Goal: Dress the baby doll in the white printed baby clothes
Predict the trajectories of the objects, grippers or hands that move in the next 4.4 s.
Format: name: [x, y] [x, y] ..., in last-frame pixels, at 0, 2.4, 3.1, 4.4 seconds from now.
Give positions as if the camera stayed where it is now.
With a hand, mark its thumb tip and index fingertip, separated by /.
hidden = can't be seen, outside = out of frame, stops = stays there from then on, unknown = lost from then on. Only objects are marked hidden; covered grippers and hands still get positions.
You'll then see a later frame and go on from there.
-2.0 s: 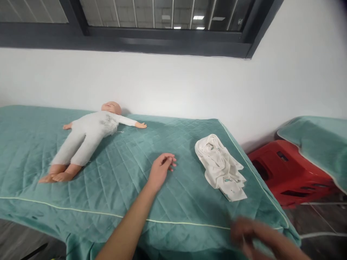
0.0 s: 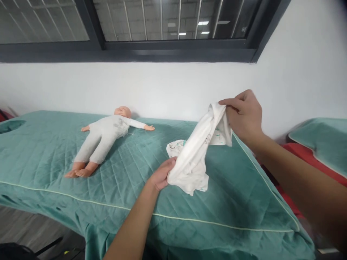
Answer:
white printed baby shirt: [195, 153] [168, 162] [165, 166] [161, 180]
white printed baby pants: [182, 147] [225, 148] [236, 194] [236, 194]
left hand: [175, 160]/[182, 161] [179, 169]/[181, 160] [160, 162]/[162, 154] [163, 141]/[158, 147]
right hand: [231, 107]/[220, 104] [230, 166]/[233, 158] [165, 159]/[165, 158] [164, 144]/[172, 149]

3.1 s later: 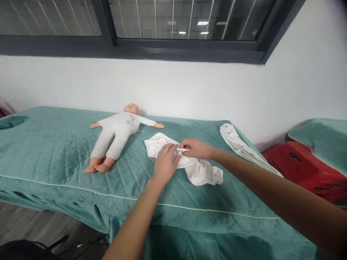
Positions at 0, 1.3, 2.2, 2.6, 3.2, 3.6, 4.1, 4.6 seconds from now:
white printed baby shirt: [185, 160] [204, 168] [204, 162] [201, 150] [200, 167] [188, 164] [186, 156] [186, 146]
left hand: [179, 156]/[180, 148] [203, 132]/[194, 138] [195, 132]/[192, 135] [157, 130]/[157, 127] [153, 141]/[150, 144] [176, 154]/[178, 152] [179, 143]/[175, 136] [179, 135]/[176, 129]
right hand: [184, 153]/[183, 153] [206, 134]/[208, 140] [212, 134]/[212, 136] [237, 133]/[227, 131] [227, 144]/[227, 144] [198, 152]/[195, 149] [194, 143]/[198, 136] [190, 136]/[198, 132]

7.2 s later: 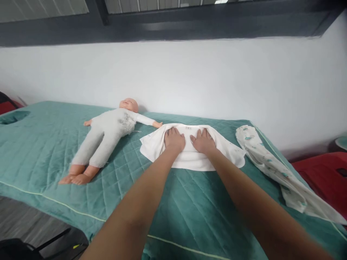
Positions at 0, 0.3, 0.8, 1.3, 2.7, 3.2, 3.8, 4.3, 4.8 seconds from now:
left hand: [182, 134]/[175, 129] [185, 147]/[176, 138] [170, 172]/[177, 161] [163, 165]/[167, 163] [147, 154]/[140, 151] [147, 153]/[147, 155] [169, 155]/[169, 148] [149, 136]/[147, 131] [144, 137]/[144, 131]
right hand: [192, 135]/[201, 130] [192, 146]/[199, 137] [222, 180]/[209, 170] [224, 168]/[217, 169] [189, 154]/[197, 144] [166, 141]/[165, 133] [186, 124]/[180, 128] [178, 136]/[175, 132] unknown

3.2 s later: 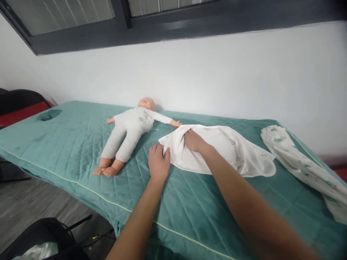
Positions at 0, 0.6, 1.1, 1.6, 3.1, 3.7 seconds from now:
left hand: [167, 150]/[167, 152] [190, 153]/[190, 146] [168, 134]/[165, 128] [163, 134]/[162, 129] [173, 156]/[172, 152] [185, 162]/[189, 160]
right hand: [184, 139]/[182, 131] [205, 123]/[198, 127] [197, 134]/[194, 130] unknown

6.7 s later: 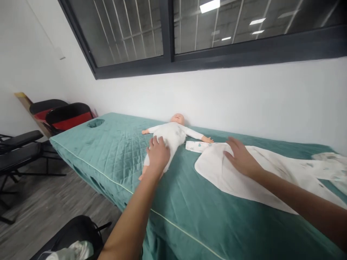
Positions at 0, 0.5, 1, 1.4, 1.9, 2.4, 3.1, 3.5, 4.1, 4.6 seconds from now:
baby doll: [170, 136] [170, 136] [212, 134] [260, 155] [255, 157] [270, 159] [270, 162] [270, 161] [272, 162] [264, 158]
white printed baby shirt: [255, 175] [255, 175] [255, 175] [255, 175] [218, 177] [224, 170] [223, 172] [224, 172] [223, 170] [219, 168]
left hand: [167, 147]/[164, 139] [159, 137]/[162, 141] [203, 137]/[203, 140] [264, 159]/[252, 158] [223, 153]/[220, 149] [209, 143]/[210, 149] [210, 145]/[208, 147] [210, 144]/[211, 147] [213, 145]/[208, 143] [218, 145]/[212, 149]
right hand: [226, 152]/[225, 143] [177, 120]/[187, 121] [217, 111]/[227, 110] [260, 130]/[268, 127] [221, 142]/[220, 139] [229, 141]/[231, 140] [230, 147]/[233, 146] [230, 147]/[233, 146] [249, 140]/[247, 138] [294, 151]/[292, 150]

